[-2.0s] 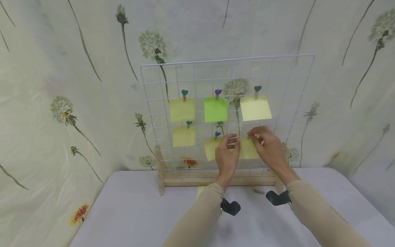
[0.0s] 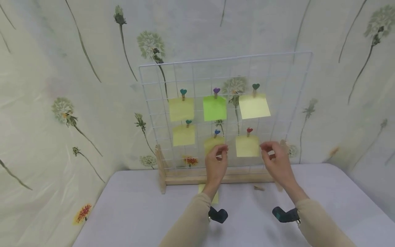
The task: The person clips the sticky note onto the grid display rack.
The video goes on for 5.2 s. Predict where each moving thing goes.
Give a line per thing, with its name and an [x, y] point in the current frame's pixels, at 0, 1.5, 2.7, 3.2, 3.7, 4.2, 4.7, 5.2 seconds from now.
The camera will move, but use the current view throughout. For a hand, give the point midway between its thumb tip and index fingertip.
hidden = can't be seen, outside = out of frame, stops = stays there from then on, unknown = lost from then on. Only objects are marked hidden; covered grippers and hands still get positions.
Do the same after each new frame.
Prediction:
left hand: [233, 147] [220, 170] [207, 179] [206, 183] [208, 185] stops
right hand: [267, 148] [262, 176] [264, 179] [268, 181] stops

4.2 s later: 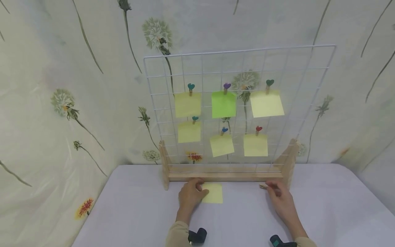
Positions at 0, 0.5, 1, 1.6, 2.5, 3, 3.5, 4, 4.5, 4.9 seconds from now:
pale yellow sticky note: [212, 193] [212, 193] [212, 194] [211, 194] [209, 186] [204, 180] [199, 172] [195, 171] [194, 167] [194, 166]
wooden clip with yellow heart: [264, 187] [264, 187] [264, 187] [264, 187] [261, 191] [261, 192] [262, 190] [262, 188] [258, 189] [254, 189]
left hand: [212, 184] [213, 184] [213, 185] [212, 183] [208, 176] [204, 171] [199, 163] [197, 160] [194, 158] [193, 157]
right hand: [273, 183] [273, 182] [272, 182] [270, 183] [266, 186] [265, 189] [266, 186] [267, 183] [265, 184] [263, 185]

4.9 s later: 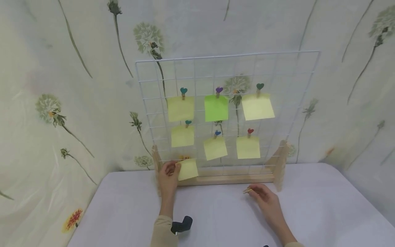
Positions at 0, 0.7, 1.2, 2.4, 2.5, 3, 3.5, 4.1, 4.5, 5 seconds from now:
pale yellow sticky note: [188, 169] [186, 169] [186, 168] [188, 163] stops
wooden clip with yellow heart: [248, 191] [243, 192] [239, 187] [233, 178] [231, 178] [224, 172] [221, 170] [218, 169] [214, 165] [211, 159]
right hand: [256, 186] [250, 186] [247, 183] [239, 175] [238, 174] [232, 170] [228, 168] [225, 166] [222, 163] [219, 158]

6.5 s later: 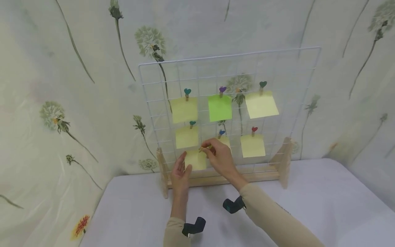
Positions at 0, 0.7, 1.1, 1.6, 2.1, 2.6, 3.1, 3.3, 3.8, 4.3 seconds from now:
right hand: [210, 147] [209, 146] [207, 146] [206, 146] [205, 146] [205, 147] [205, 147] [205, 147] [213, 164] [234, 191]

